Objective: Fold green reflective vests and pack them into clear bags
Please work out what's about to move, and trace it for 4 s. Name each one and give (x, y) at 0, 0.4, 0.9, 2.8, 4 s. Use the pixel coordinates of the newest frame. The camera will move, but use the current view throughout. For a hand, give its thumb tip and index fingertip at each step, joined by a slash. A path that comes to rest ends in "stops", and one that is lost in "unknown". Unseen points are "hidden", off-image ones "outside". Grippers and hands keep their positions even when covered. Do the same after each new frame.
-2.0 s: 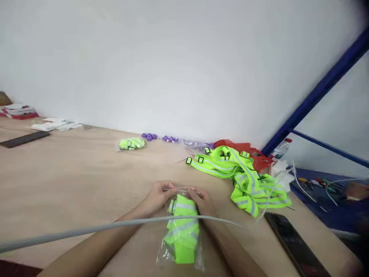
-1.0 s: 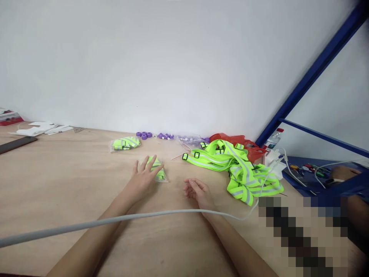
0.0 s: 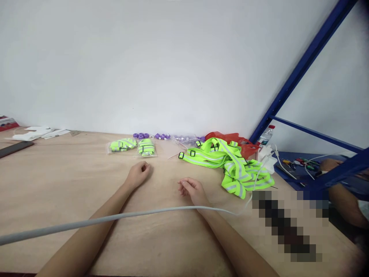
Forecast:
green reflective strap vest with black buckles: (206, 155) (206, 155) (208, 157) (169, 195) (167, 199)
left hand: (150, 165)/(150, 169) (150, 164)/(149, 155) (150, 165)/(152, 162) (165, 171)/(176, 170) (173, 178)/(174, 172)
right hand: (181, 180)/(178, 185) (185, 177)/(183, 181) (227, 166)/(230, 161) (209, 122)/(206, 118) (187, 183)/(186, 179)

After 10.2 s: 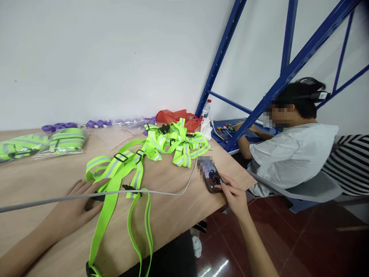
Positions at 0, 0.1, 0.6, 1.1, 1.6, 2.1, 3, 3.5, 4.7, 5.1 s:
right hand: (222, 184)/(216, 185) (221, 183)/(215, 183) (217, 186)/(215, 174) (218, 187)/(217, 174) (216, 167)/(211, 162) (221, 164)/(213, 165) (221, 165)/(215, 167) (222, 165)/(215, 167) (219, 166)/(214, 167) (217, 167)/(212, 168)

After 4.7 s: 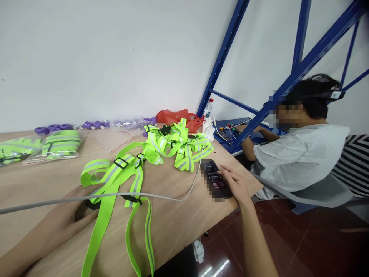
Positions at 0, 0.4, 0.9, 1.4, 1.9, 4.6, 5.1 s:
left hand: (98, 206)/(104, 181) (98, 206)/(105, 181) (97, 208)/(105, 182) (99, 206)/(105, 180) (99, 207)/(105, 183) (97, 206)/(101, 181) (91, 200)/(106, 183)
right hand: (223, 171)/(217, 171) (221, 172)/(216, 172) (222, 171)/(217, 172) (221, 172)/(216, 172) (221, 172)/(217, 171) (213, 202)/(207, 206) (133, 222)/(126, 195)

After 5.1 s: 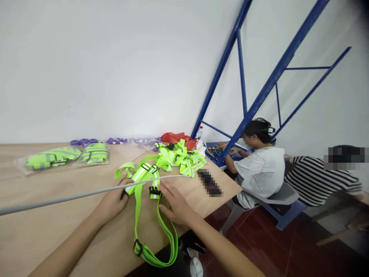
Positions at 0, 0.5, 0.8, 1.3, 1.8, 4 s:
left hand: (126, 194)/(135, 182) (117, 190)/(121, 174) (114, 185)/(115, 169) (117, 188)/(122, 178) (115, 190)/(123, 183) (123, 193)/(128, 186)
right hand: (160, 206)/(157, 185) (154, 173)/(150, 172) (157, 175)/(155, 178) (155, 187)/(158, 190) (162, 173)/(161, 175) (159, 174)/(160, 181)

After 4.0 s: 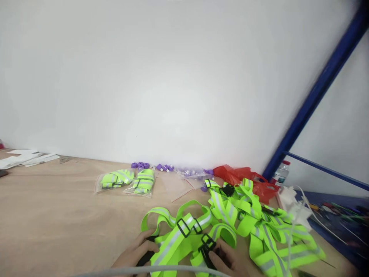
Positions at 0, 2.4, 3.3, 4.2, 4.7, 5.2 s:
green reflective strap vest with black buckles: (183, 240) (181, 239) (183, 252) (125, 228) outside outside
left hand: (151, 264)/(161, 253) (126, 212)/(120, 208) (143, 228)/(142, 235) unknown
right hand: (209, 249)/(210, 259) (223, 239)/(217, 239) (212, 254)/(209, 255) (208, 265)/(198, 274) (208, 265)/(200, 266) (231, 247)/(208, 237)

